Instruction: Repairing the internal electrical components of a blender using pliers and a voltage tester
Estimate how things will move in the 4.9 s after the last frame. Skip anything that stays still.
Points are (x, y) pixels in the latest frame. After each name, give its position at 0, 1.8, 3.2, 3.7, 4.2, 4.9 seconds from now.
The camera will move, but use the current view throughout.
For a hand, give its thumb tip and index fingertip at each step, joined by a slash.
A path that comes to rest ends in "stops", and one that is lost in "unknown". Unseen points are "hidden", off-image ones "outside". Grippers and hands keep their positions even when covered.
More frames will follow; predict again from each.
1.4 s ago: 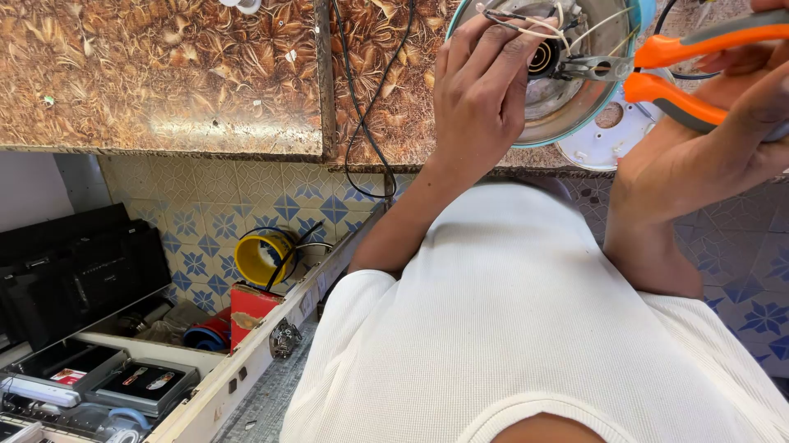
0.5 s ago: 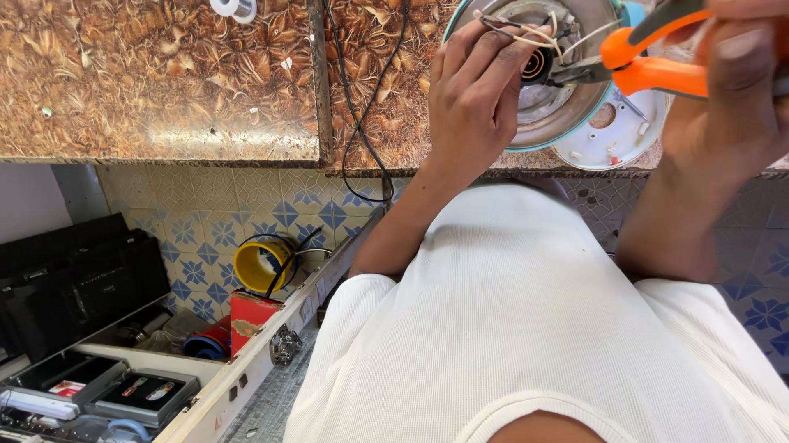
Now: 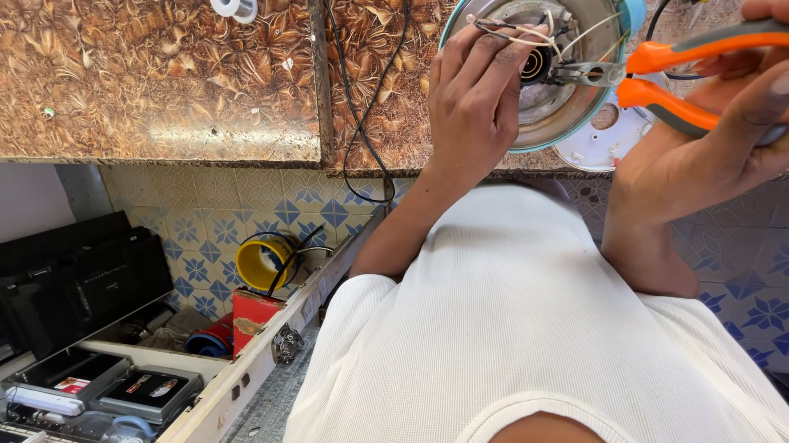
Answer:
orange and grey pliers: (661, 75) hidden (690, 38) stops
teal and steel appliance body with exposed wiring: (535, 57) (535, 62) (539, 75) (537, 73) stops
left hand: (512, 63)/(540, 37) (509, 63)/(537, 38) (517, 79)/(550, 60) (512, 76)/(547, 54) stops

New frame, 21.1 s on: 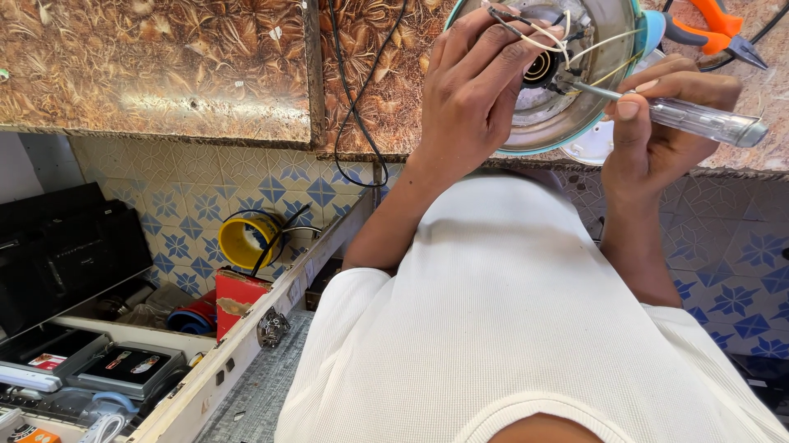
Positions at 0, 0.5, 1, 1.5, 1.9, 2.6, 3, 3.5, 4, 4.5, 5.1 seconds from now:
left hand: (517, 60)/(554, 34) (518, 61)/(551, 39) (518, 62)/(553, 40) (520, 62)/(553, 38) (517, 63)/(548, 44) (515, 61)/(551, 42) (516, 62)/(550, 42) (519, 61)/(551, 41) (520, 60)/(553, 38) (524, 62)/(556, 40) (547, 95)/(569, 39)
right hand: (632, 95)/(653, 90) (628, 93)/(649, 87) (633, 93)/(655, 91) (631, 90)/(654, 87) (634, 94)/(656, 86) (630, 94)/(656, 85) (627, 95)/(649, 88) (632, 91)/(655, 88) (629, 96)/(652, 89) (641, 94)/(670, 83) (647, 105)/(672, 91)

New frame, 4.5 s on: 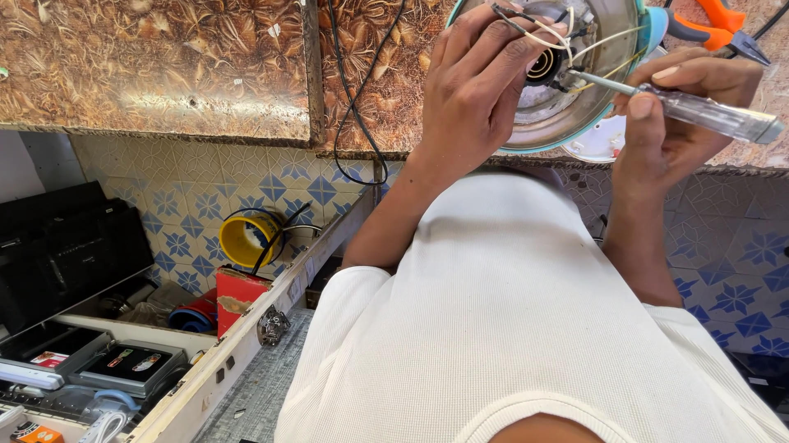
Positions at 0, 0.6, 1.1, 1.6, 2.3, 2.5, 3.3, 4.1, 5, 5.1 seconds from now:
clear-handled voltage tester screwdriver: (677, 105) (685, 111) (676, 106) (682, 104) (671, 103) (659, 110) (699, 111) (669, 128) (649, 128) (652, 127)
teal and steel appliance body with exposed wiring: (545, 57) (551, 61) (543, 60) (541, 62) (533, 58) (535, 58) (563, 57) (571, 73) (552, 69) (552, 68)
left hand: (524, 57)/(557, 34) (548, 90)/(569, 34) (534, 90)/(554, 38) (538, 91)/(555, 39) (525, 88)/(542, 37) (525, 89)/(543, 36) (552, 89)/(576, 31) (568, 130)/(557, 119) (548, 137)/(534, 114) (549, 135)/(537, 115)
right hand: (642, 89)/(672, 78) (648, 101)/(673, 87) (638, 98)/(659, 84) (651, 95)/(668, 83) (635, 97)/(657, 83) (625, 105)/(648, 87) (679, 101)/(698, 92) (619, 119)/(631, 108) (604, 124)/(614, 111) (606, 123)/(618, 108)

